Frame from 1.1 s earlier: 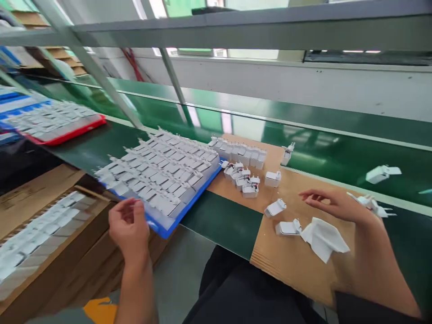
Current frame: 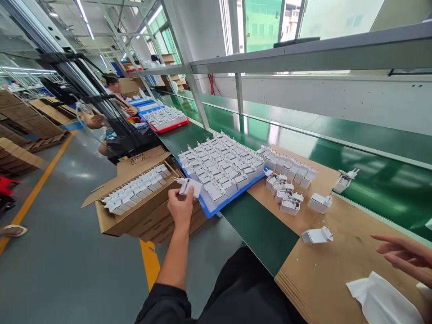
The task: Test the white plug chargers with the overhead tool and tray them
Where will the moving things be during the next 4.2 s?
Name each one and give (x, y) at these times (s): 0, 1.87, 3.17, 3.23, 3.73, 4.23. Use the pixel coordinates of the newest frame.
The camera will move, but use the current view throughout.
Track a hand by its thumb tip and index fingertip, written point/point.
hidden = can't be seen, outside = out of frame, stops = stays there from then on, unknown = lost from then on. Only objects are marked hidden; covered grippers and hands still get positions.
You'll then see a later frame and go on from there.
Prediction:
white charger box: (190, 187) (193, 179) hidden hidden hidden hidden
white charger box: (317, 236) (317, 236) (212, 201) (201, 196) (193, 184) (193, 184)
left hand: (192, 188)/(184, 192) (199, 182)/(189, 176) (212, 205)/(202, 193) (203, 200)/(191, 190) (200, 187)/(186, 179) (203, 190)/(187, 181)

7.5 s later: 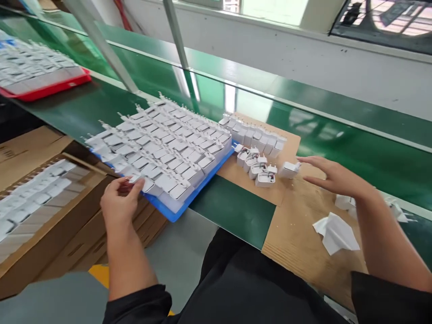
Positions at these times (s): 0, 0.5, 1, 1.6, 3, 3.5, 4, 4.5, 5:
white charger box: (290, 169) (291, 173) (290, 175) (284, 201) (260, 207) stops
left hand: (143, 180)/(132, 178) (238, 204)/(238, 193) (268, 181)/(272, 173) (283, 209)/(281, 193) (260, 216)/(258, 203) (263, 186)/(262, 173) (262, 184)/(262, 169) (260, 185)/(263, 169) (260, 186)/(260, 173)
right hand: (304, 175)/(297, 160) (293, 174)/(291, 166) (293, 175)/(291, 173) (290, 206)/(287, 194) (277, 170)/(276, 165) (274, 175)/(268, 171) (272, 182)/(266, 184) stops

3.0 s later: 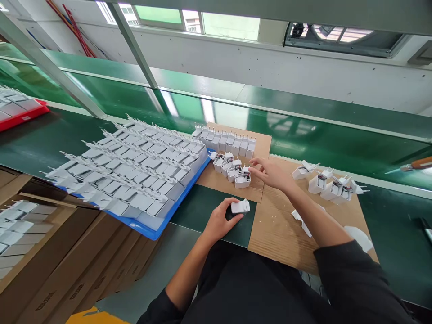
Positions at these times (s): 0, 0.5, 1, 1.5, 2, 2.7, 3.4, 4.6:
left hand: (241, 215)/(237, 204) (240, 187)/(239, 175) (239, 185)/(237, 171) (238, 186)/(238, 171) (238, 187)/(236, 175) (231, 180)/(227, 173) (233, 179)/(233, 172) (228, 178)/(224, 170)
right hand: (249, 170)/(249, 166) (247, 175)/(242, 172) (246, 181)/(242, 184) (245, 181)/(241, 184) (246, 181)/(242, 185) (234, 161)/(238, 162) (241, 173)/(239, 177) (221, 154)/(226, 149)

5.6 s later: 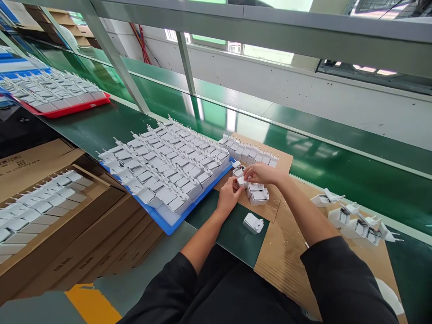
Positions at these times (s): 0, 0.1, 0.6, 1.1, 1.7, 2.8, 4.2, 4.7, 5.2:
white charger box: (242, 181) (242, 181) (244, 181) (246, 181) (246, 181) (246, 181) (240, 177) (238, 171) (187, 217)
white charger box: (238, 170) (238, 170) (238, 170) (238, 172) (236, 170) (238, 174) hidden hidden (175, 216)
left hand: (242, 187)/(239, 180) (242, 187)/(239, 181) (241, 187)/(242, 179) (238, 181)/(234, 176) (239, 179)/(238, 171) (237, 180)/(238, 167) (241, 191)/(235, 167) (240, 181)/(233, 171) (186, 227)/(178, 216)
right hand: (249, 181)/(245, 183) (250, 181)/(246, 184) (250, 180)/(243, 173) (230, 164)/(233, 160) (240, 168)/(236, 167) (243, 170)/(238, 174) (255, 203)/(254, 184) stops

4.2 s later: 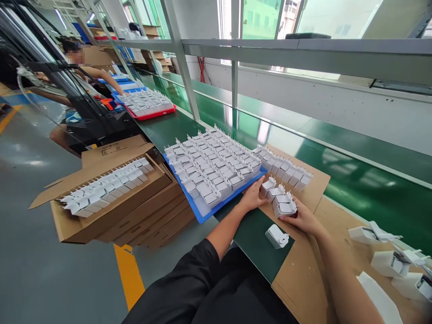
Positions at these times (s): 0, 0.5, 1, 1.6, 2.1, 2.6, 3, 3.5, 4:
white charger box: (268, 186) (267, 181) (219, 211) (195, 202) (198, 202) (198, 200) (197, 199) hidden hidden
white charger box: hidden hidden (211, 207) (192, 196) (194, 197) (194, 194) (194, 194) hidden hidden
left hand: (267, 201)/(264, 176) (268, 191)/(261, 180) (217, 220)/(211, 209) (200, 203)/(189, 207) (200, 204)/(193, 209) (201, 207)/(193, 213) (209, 212)/(208, 211) (203, 215)/(199, 207) (244, 209)/(249, 211)

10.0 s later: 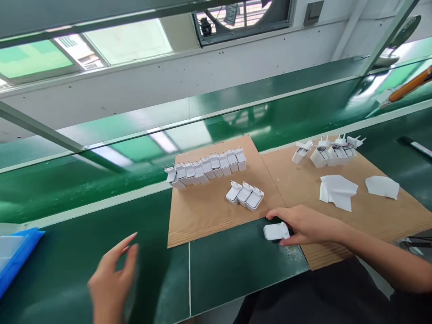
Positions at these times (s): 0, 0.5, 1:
white charger box: (276, 231) (272, 199) (263, 199)
right hand: (285, 245)/(269, 222) (278, 207)/(269, 197) (269, 206)/(254, 188)

